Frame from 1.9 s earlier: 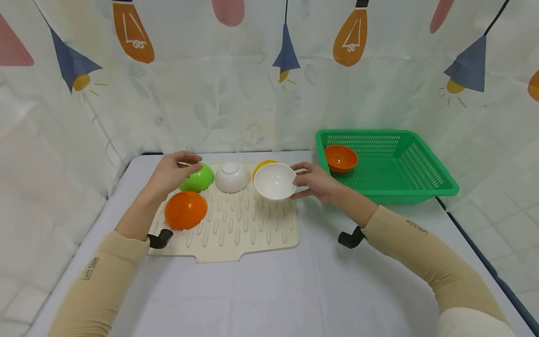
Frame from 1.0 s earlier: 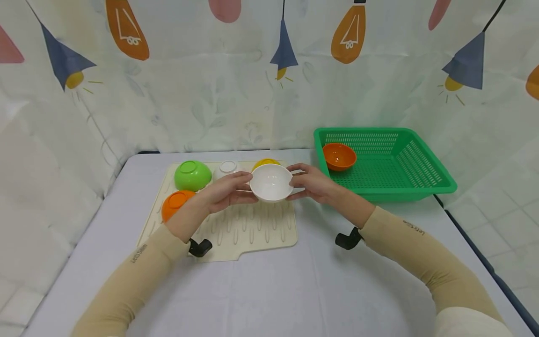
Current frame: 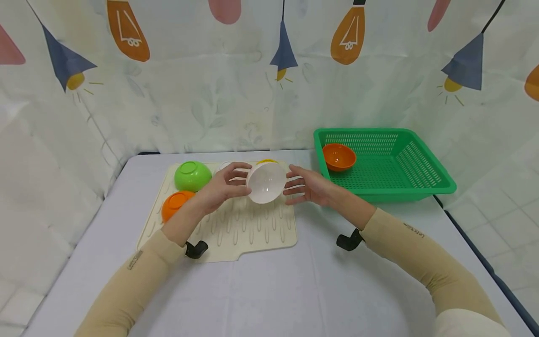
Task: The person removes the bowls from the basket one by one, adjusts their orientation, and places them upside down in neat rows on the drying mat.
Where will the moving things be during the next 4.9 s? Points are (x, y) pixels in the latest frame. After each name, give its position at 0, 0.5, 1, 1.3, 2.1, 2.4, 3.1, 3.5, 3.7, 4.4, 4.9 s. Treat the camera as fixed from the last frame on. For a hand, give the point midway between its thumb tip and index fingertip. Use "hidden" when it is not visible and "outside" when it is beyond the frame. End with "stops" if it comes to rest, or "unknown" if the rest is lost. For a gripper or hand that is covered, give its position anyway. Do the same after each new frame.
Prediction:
white bowl: (266, 183) (267, 183) (271, 189) (272, 192) (269, 194) (264, 196) (244, 203) (234, 207) (229, 207) stops
left hand: (242, 180) (249, 194) (255, 200) (258, 201) (262, 198) (256, 198) (232, 207) (220, 212) (216, 211) (213, 207) (176, 175)
right hand: (278, 173) (274, 172) (269, 177) (271, 180) (270, 181) (266, 187) (240, 203) (228, 208) (224, 209) (227, 203) (247, 200)

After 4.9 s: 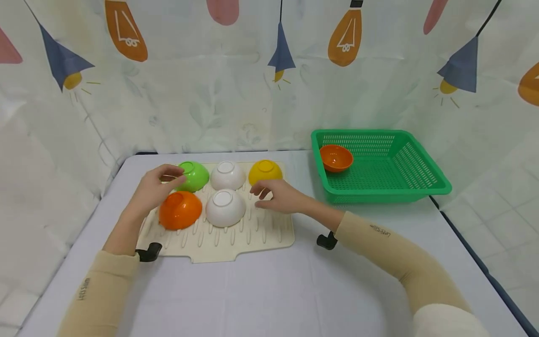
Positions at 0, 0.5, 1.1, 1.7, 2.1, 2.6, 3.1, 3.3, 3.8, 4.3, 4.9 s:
orange bowl: (336, 158) (336, 158) (336, 158) (336, 158) (336, 158) (336, 158) (336, 158) (336, 158) (337, 156) (339, 145) (320, 142)
left hand: (174, 175) (145, 181) (143, 197) stops
right hand: (244, 200) (262, 184) (287, 156) (318, 138) (335, 129) (342, 136) (338, 149) (339, 153) (345, 149) (348, 137) (326, 134)

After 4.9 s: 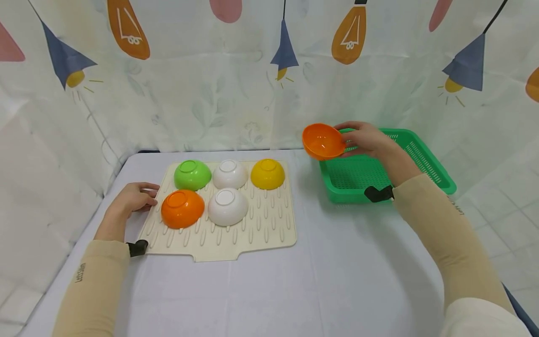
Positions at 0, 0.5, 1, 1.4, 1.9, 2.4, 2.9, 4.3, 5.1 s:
orange bowl: (324, 141) (294, 164) (284, 174) (279, 177) (276, 184) (274, 186) (273, 188) (273, 193) (277, 198)
left hand: (145, 197) (144, 197) (145, 188) (167, 164) (224, 178) (247, 178) (248, 180) (259, 207) (265, 210)
right hand: (329, 133) (298, 154) (288, 164) (285, 169) (280, 174) (279, 177) (279, 179) (275, 180) (274, 186)

